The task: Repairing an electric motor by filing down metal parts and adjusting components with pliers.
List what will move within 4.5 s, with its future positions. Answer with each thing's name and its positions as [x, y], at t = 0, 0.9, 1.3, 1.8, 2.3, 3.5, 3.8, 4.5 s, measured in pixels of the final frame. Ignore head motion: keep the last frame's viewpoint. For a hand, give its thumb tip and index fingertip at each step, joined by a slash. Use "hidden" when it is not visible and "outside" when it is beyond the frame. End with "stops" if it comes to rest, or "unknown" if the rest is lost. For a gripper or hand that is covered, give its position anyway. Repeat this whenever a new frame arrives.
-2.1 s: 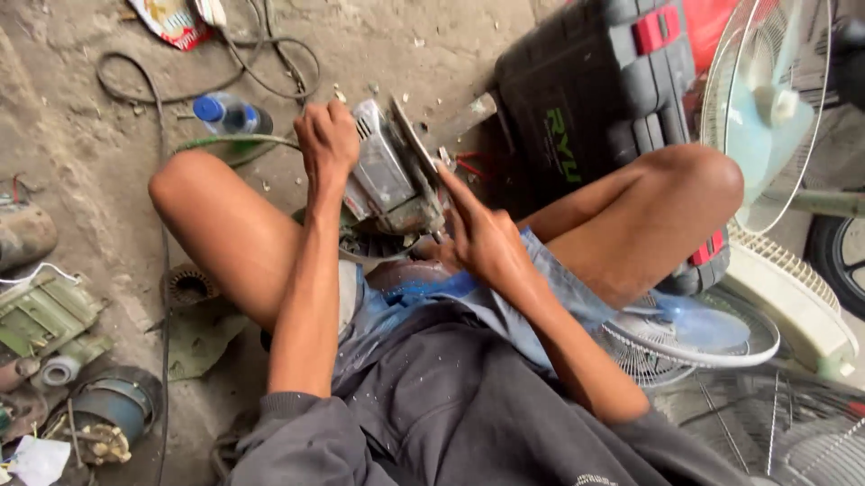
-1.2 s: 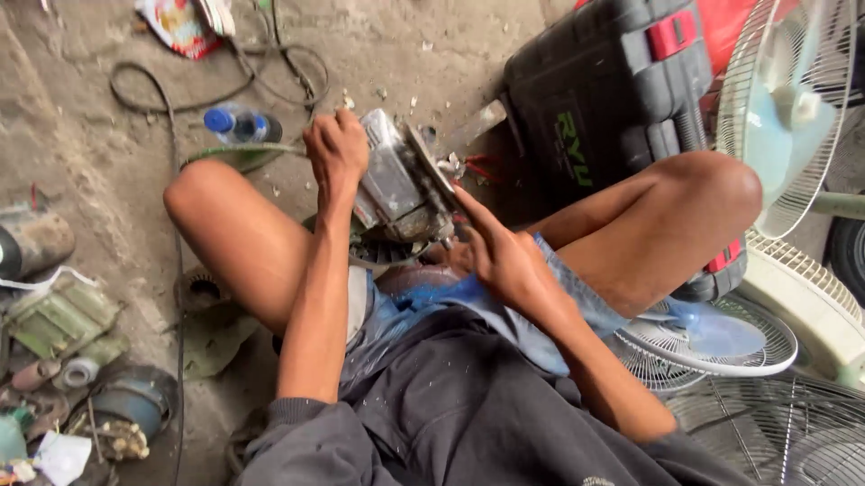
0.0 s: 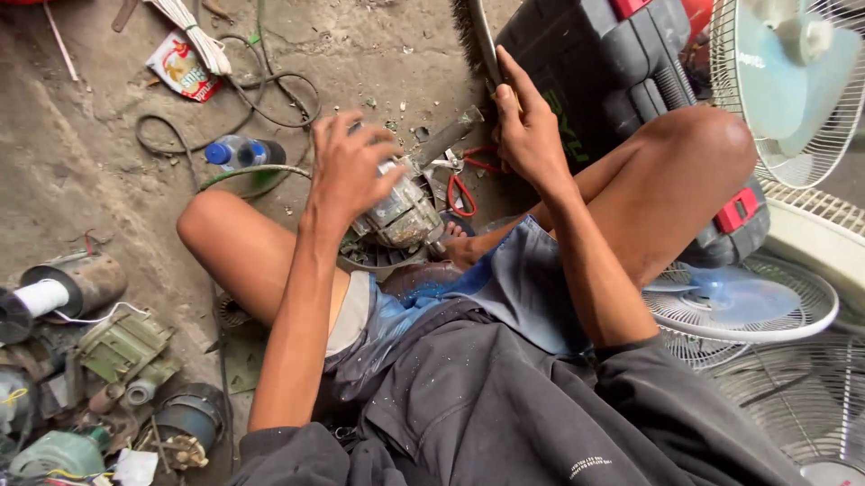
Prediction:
left hand: [403, 168]/[399, 154] [403, 161]/[416, 141] [408, 161]/[415, 144] [405, 161]/[414, 139] [403, 156]/[415, 136] [396, 156]/[402, 141] [390, 152]/[398, 147] [398, 150]/[400, 143]

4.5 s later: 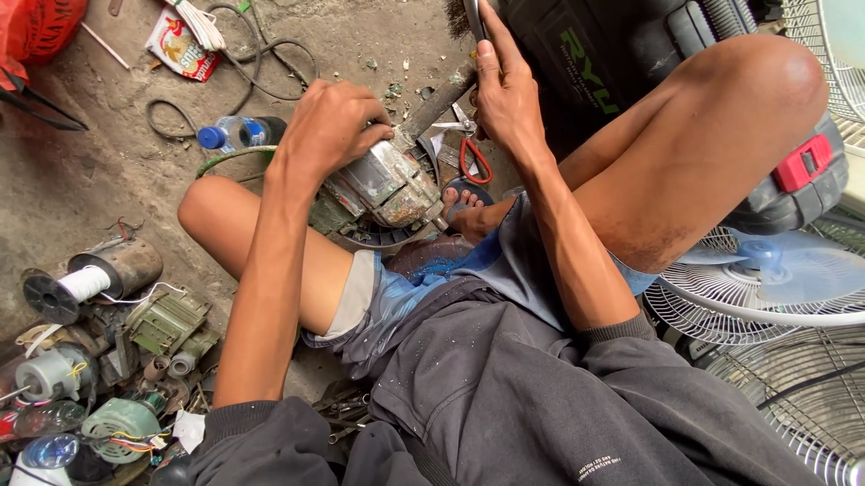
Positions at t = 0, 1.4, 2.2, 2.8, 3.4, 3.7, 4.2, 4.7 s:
wire brush with yellow-black handle: [474, 27] [472, 24] [475, 21] [475, 23] [481, 27] [460, 33] [450, 46] [450, 46]
left hand: [382, 133]/[383, 124] [381, 130]/[386, 121] [384, 135]/[389, 122] [381, 123]/[383, 123] [374, 107]/[377, 110] [368, 105]/[376, 107] [370, 101]/[375, 113] [354, 78]/[364, 71]
right hand: [481, 47]/[484, 4] [480, 48]/[484, 2] [481, 46]/[486, 3] [483, 47]/[488, 3] [488, 50]/[491, 12] [469, 81]/[473, 37] [408, 121]/[391, 103] [414, 134]/[389, 128]

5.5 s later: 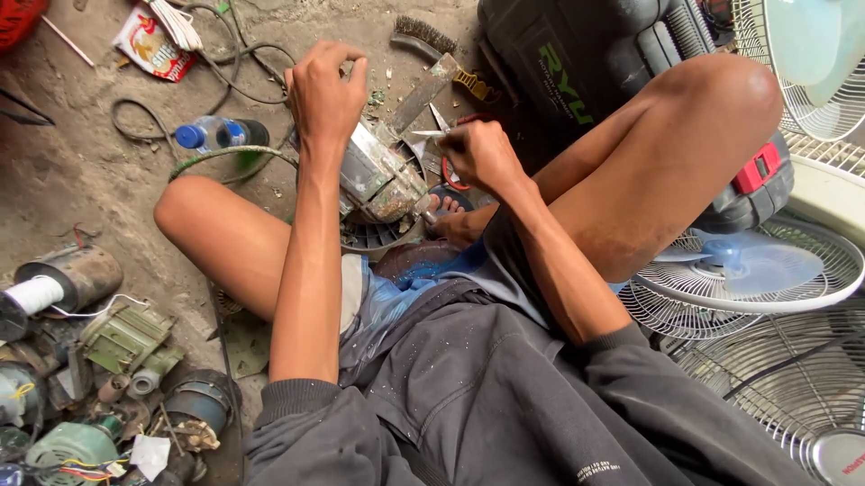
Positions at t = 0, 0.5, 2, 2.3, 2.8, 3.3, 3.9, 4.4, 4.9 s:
left hand: [357, 60]/[364, 59] [354, 60]/[364, 61] [350, 45]/[354, 66] [348, 60]/[361, 48] [345, 62]/[359, 41] [358, 53]/[362, 46] stops
right hand: [447, 153]/[443, 146] [418, 122]/[417, 112] [432, 156]/[422, 141] [407, 145]/[414, 154] [422, 150]/[424, 154] [405, 143]/[402, 150] [403, 143]/[405, 157] [399, 148]/[410, 154] [407, 147]/[406, 154]

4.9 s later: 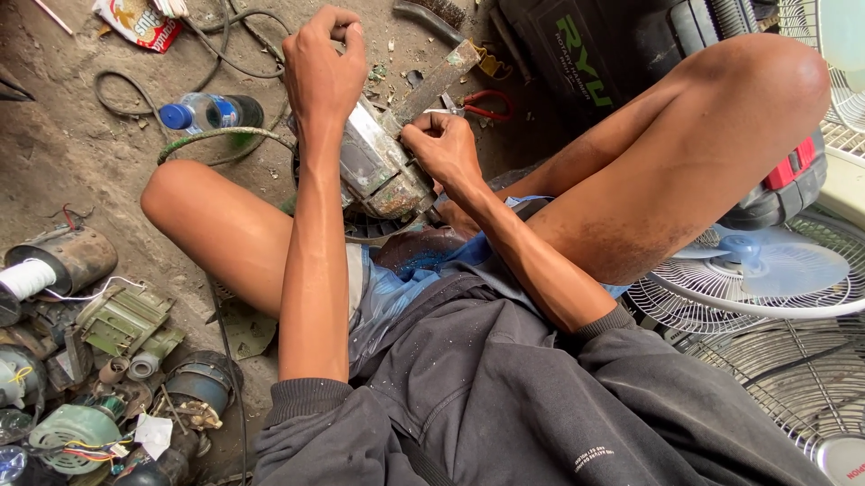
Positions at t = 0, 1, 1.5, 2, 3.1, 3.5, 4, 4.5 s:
grey metal electric motor: [377, 162] [389, 169] [393, 160] stops
left hand: [351, 30]/[358, 28] [364, 37]/[370, 33] [366, 34]/[373, 31] [371, 34]/[378, 33] [372, 24]/[378, 22] stops
right hand: [409, 136]/[407, 144] [416, 135]/[416, 147] [415, 125]/[426, 137] [419, 123]/[423, 131] [416, 115]/[417, 129] [412, 126]/[419, 133] stops

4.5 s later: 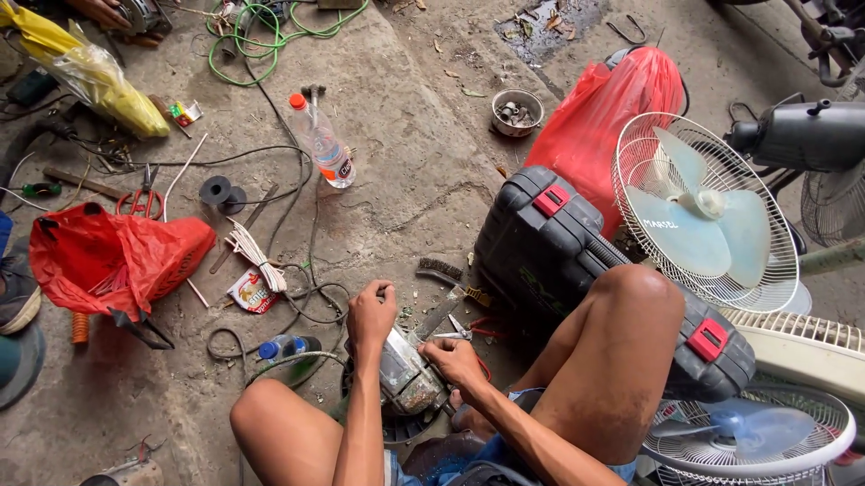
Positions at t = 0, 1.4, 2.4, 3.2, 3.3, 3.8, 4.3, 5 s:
right hand: [419, 351]/[422, 354] [430, 331]/[431, 332] [412, 342]/[418, 350] [420, 339]/[417, 349] [422, 340]/[417, 348] [420, 346]/[423, 347] [425, 347]/[423, 346] [421, 349]/[425, 357]

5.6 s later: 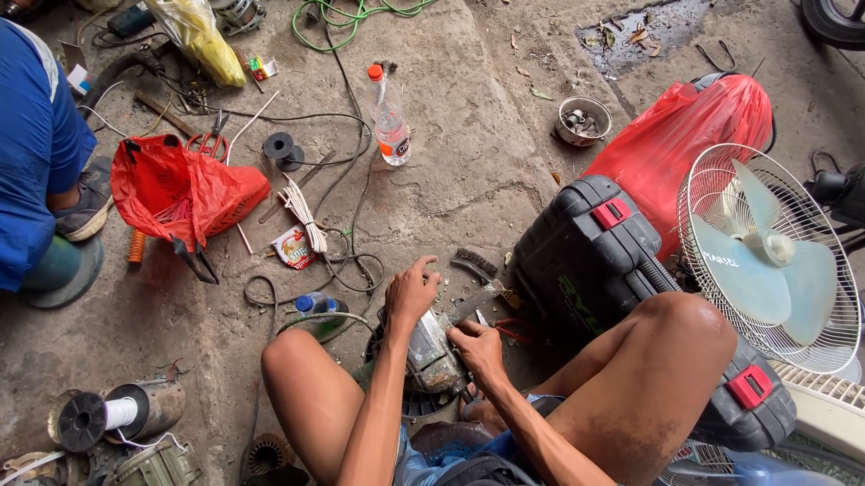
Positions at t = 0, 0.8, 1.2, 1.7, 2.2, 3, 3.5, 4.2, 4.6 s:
left hand: [434, 277]/[436, 261] [436, 274]/[437, 263] [435, 274]/[436, 265] [436, 275]/[437, 266] [435, 276]/[436, 268] [443, 277]/[436, 290] [436, 283]/[435, 261] [443, 280]/[441, 272] [443, 280]/[440, 274]

